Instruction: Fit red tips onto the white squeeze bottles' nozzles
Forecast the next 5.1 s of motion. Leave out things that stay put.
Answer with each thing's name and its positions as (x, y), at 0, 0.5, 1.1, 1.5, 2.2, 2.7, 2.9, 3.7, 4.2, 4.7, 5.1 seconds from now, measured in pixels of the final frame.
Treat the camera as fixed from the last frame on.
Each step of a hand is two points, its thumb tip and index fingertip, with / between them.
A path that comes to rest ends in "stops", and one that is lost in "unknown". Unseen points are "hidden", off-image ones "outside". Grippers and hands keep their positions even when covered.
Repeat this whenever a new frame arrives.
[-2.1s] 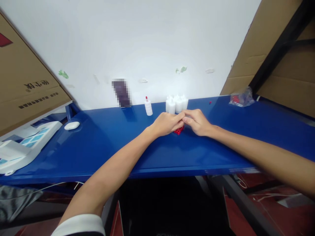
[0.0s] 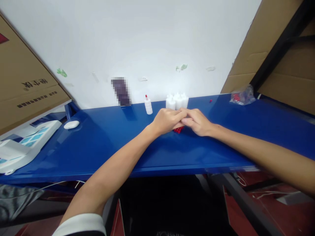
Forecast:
left hand: (187, 119)/(180, 120) (186, 121)/(180, 121) (189, 122)/(181, 121) (190, 122)/(181, 121) (167, 97)/(158, 109) (163, 104)/(154, 112) (166, 106)/(156, 113) (183, 115)/(187, 115) (182, 120)/(188, 119) (184, 119)/(187, 117) (169, 105)/(169, 106)
right hand: (179, 119)/(184, 122) (182, 121)/(185, 126) (184, 121)/(186, 124) (184, 120)/(187, 123) (182, 112)/(180, 114) (183, 118)/(182, 120) (182, 120)/(182, 123) (182, 115)/(183, 114) (185, 119)/(181, 113) (186, 117)/(183, 113) (184, 114)/(181, 111)

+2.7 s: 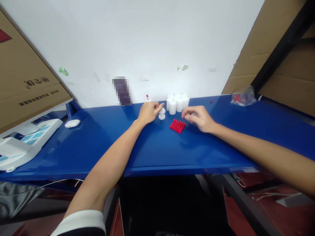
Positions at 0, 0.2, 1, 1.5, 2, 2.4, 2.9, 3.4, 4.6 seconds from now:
left hand: (164, 104)/(154, 112) (166, 106)/(157, 112) (184, 115)/(188, 115) (183, 121)/(188, 119) (185, 119)/(188, 117) (170, 105)/(170, 106) (174, 114)/(173, 115) (170, 108)/(170, 107) (165, 110)/(167, 106)
right hand: (183, 118)/(183, 120) (183, 120)/(183, 123) (182, 115)/(183, 114) (186, 119)/(182, 113) (187, 117)/(184, 113) (185, 114)/(182, 111) (182, 117)/(179, 113) (187, 115)/(182, 113) (194, 106)/(194, 106)

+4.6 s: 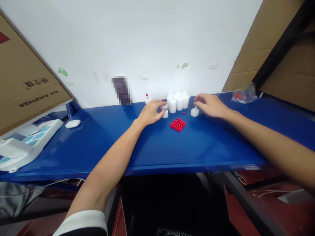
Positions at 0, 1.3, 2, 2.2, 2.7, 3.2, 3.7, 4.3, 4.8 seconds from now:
white nozzle cap: (195, 112) (185, 113) (187, 112) (188, 110) (187, 102) (192, 103) (188, 110) (188, 109) (185, 109)
left hand: (165, 109)/(167, 105) (174, 109)/(171, 115) (174, 114)/(171, 119) (174, 114)/(172, 119) (181, 111)/(180, 108) (185, 112)/(181, 113) (185, 112)/(179, 113) (185, 114)/(179, 115) (183, 114)/(177, 116)
right hand: (194, 104)/(194, 104) (183, 116)/(181, 113) (184, 116)/(184, 114) (185, 115)/(185, 113) (186, 100)/(185, 102) (189, 106)/(190, 106) (186, 115)/(185, 112) (186, 114)/(183, 110) (182, 117)/(179, 109)

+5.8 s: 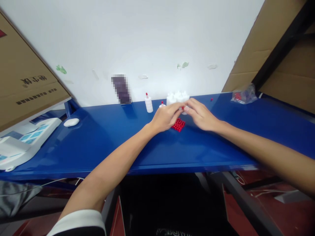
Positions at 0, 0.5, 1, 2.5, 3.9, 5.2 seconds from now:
left hand: (181, 110)/(185, 108) (160, 91)/(159, 93) (161, 101)/(162, 102) (178, 111)/(180, 106) (181, 114)/(184, 111) (158, 94)/(158, 96)
right hand: (183, 109)/(182, 112) (186, 113)/(186, 112) (187, 114)/(181, 115) (179, 107)/(179, 110) (182, 113)/(176, 105) (183, 109)/(179, 104)

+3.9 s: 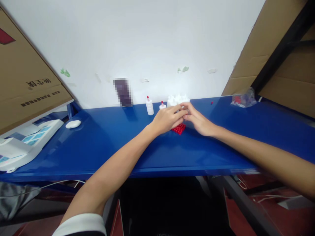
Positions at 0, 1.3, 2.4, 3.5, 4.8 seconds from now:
white squeeze bottle: (162, 108) (162, 108) (163, 113) (156, 107) (156, 107)
white squeeze bottle: (174, 108) (174, 108) (174, 108) (177, 111) (185, 114)
small red nozzle tip: (162, 102) (162, 102) (163, 100) (155, 98) (155, 98)
left hand: (182, 117)/(185, 114) (160, 97)/(160, 99) (162, 101)/(161, 100) (166, 110)/(169, 112) (168, 113)/(171, 114)
right hand: (183, 116)/(177, 108) (184, 112)/(180, 107) (181, 114)/(175, 105) (181, 111)/(178, 107) (191, 105)/(186, 104)

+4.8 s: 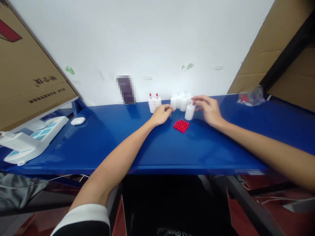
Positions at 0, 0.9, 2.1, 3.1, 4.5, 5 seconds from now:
white squeeze bottle: (190, 111) (193, 111) (197, 119) (194, 119) (192, 115) (192, 115)
left hand: (171, 110)/(174, 112) (178, 116)/(177, 120) (181, 119)/(182, 121) stops
right hand: (195, 103)/(190, 102) (186, 112)/(187, 114) (191, 124)/(198, 124) (187, 122)/(186, 121) (184, 117)/(184, 119) (184, 118)/(184, 118)

